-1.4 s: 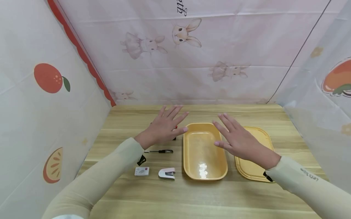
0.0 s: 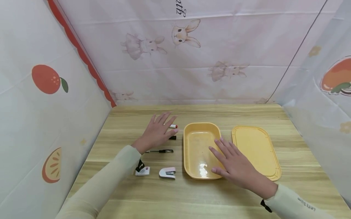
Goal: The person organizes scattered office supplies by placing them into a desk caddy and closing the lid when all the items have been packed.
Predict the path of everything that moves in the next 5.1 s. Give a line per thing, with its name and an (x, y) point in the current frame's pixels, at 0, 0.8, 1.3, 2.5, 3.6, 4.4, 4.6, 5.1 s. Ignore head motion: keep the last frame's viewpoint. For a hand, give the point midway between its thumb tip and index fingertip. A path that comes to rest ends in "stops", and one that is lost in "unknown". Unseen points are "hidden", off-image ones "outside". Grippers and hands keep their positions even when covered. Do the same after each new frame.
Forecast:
white marker with red cap: (165, 126) (165, 126) (165, 126) (165, 126) (166, 126) (167, 123) (169, 123) (175, 120)
left hand: (174, 123) (168, 123) (163, 123) (152, 123) (153, 129) (153, 126) (155, 126) (161, 123)
right hand: (208, 158) (208, 167) stops

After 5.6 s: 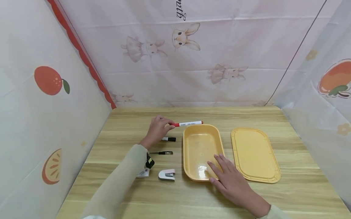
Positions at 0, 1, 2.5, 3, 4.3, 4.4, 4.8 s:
white marker with red cap: (188, 123) (197, 132) (202, 136) (203, 136) stops
left hand: (172, 126) (183, 132) (188, 135) (186, 134) (192, 133) (192, 132) (182, 129)

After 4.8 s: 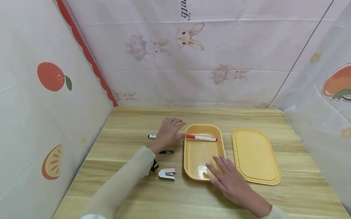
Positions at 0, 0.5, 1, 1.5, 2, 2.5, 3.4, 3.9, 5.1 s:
white marker with black cap: (162, 137) (162, 137) (162, 137) (162, 137) (162, 137) (162, 138) (163, 139) (163, 135) (186, 131)
left hand: (183, 129) (174, 130) (163, 133) (156, 135) (150, 137) (149, 137) (150, 140) (150, 139) (171, 133)

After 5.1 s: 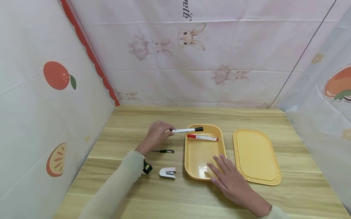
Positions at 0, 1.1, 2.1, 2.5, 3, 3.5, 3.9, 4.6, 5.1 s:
white marker with black cap: (187, 130) (202, 139) stops
left hand: (172, 132) (190, 138) (190, 140) (190, 140) (190, 140) (191, 136) (184, 133) (164, 140) (155, 144)

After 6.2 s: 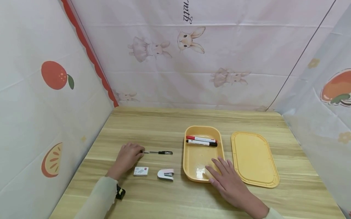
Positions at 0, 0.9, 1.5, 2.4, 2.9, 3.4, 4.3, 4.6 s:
thin black gel pen: (157, 153) (157, 152) (154, 145) (172, 138) (189, 143) (197, 144) (201, 146) (202, 145)
left hand: (142, 152) (141, 155) (140, 147) (158, 138) (175, 140) (185, 142) (189, 144) (189, 143)

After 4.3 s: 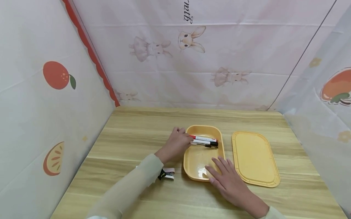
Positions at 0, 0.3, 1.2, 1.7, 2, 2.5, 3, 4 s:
left hand: (190, 143) (190, 143) (190, 140) (186, 140) (178, 142) (167, 145) (156, 151) (137, 167)
right hand: (205, 172) (205, 172) (204, 171) (205, 171) (205, 170) (205, 167) stops

